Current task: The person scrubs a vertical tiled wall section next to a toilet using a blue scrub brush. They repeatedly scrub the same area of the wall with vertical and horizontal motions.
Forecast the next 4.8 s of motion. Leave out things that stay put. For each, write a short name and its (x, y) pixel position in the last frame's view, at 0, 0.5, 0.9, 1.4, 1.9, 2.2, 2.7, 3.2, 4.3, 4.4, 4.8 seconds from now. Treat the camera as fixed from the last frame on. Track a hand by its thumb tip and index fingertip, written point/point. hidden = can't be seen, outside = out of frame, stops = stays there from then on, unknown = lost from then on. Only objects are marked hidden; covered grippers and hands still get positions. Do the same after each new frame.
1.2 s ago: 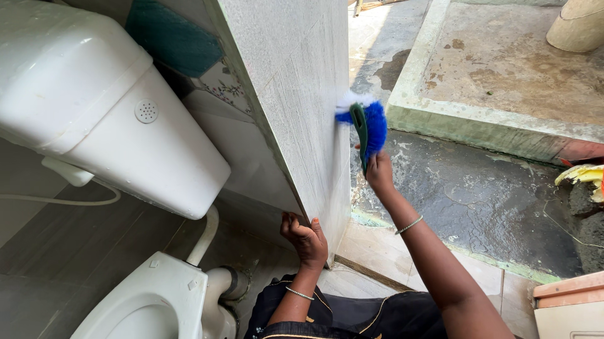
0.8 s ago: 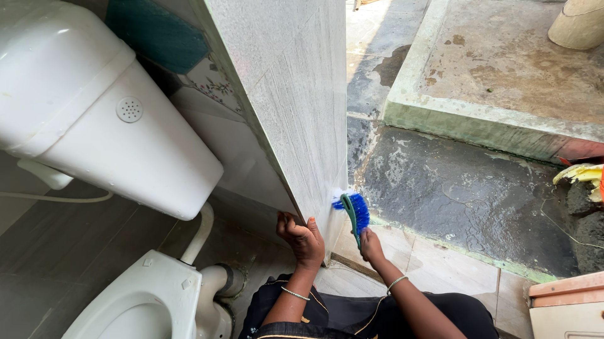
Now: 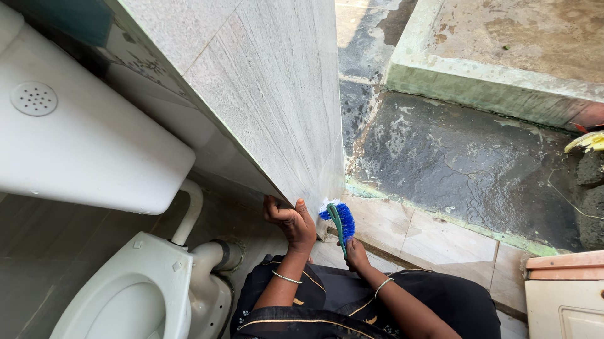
blue scrub brush with green handle: (339, 221) (334, 232) (339, 221) (338, 230) (345, 216) (352, 189) (343, 213) (341, 216) (336, 230) (337, 228) (334, 233)
left hand: (301, 199)/(273, 197) (303, 201)/(274, 198) (303, 200)/(275, 197) (306, 198)/(278, 194) (308, 196)/(279, 193) (309, 196)/(278, 192) (313, 193)/(280, 190) (315, 195)/(288, 191) (310, 195)/(279, 192) stops
right hand: (347, 233)/(337, 243) (342, 241)/(332, 248) (350, 230)/(348, 242) (348, 236)/(346, 249) (353, 224)/(350, 237) (358, 203)/(353, 214) (351, 221)/(347, 231) (347, 224)/(344, 234) (344, 243)/(331, 249) (346, 241)/(335, 247) (343, 244)/(339, 247)

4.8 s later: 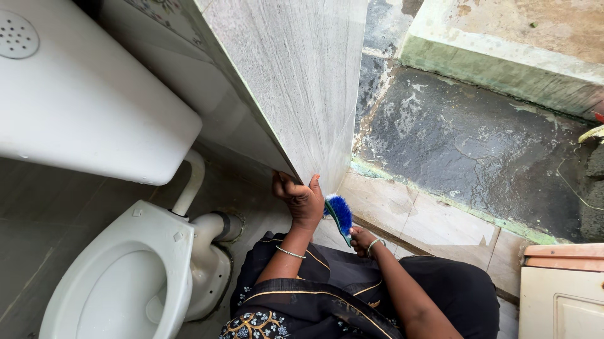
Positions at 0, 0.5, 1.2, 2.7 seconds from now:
blue scrub brush with green handle: (339, 214) (352, 174) (359, 119) (364, 172)
right hand: (347, 225)/(344, 228) (366, 191)/(358, 190) (373, 142)/(364, 143) (386, 178)/(386, 180)

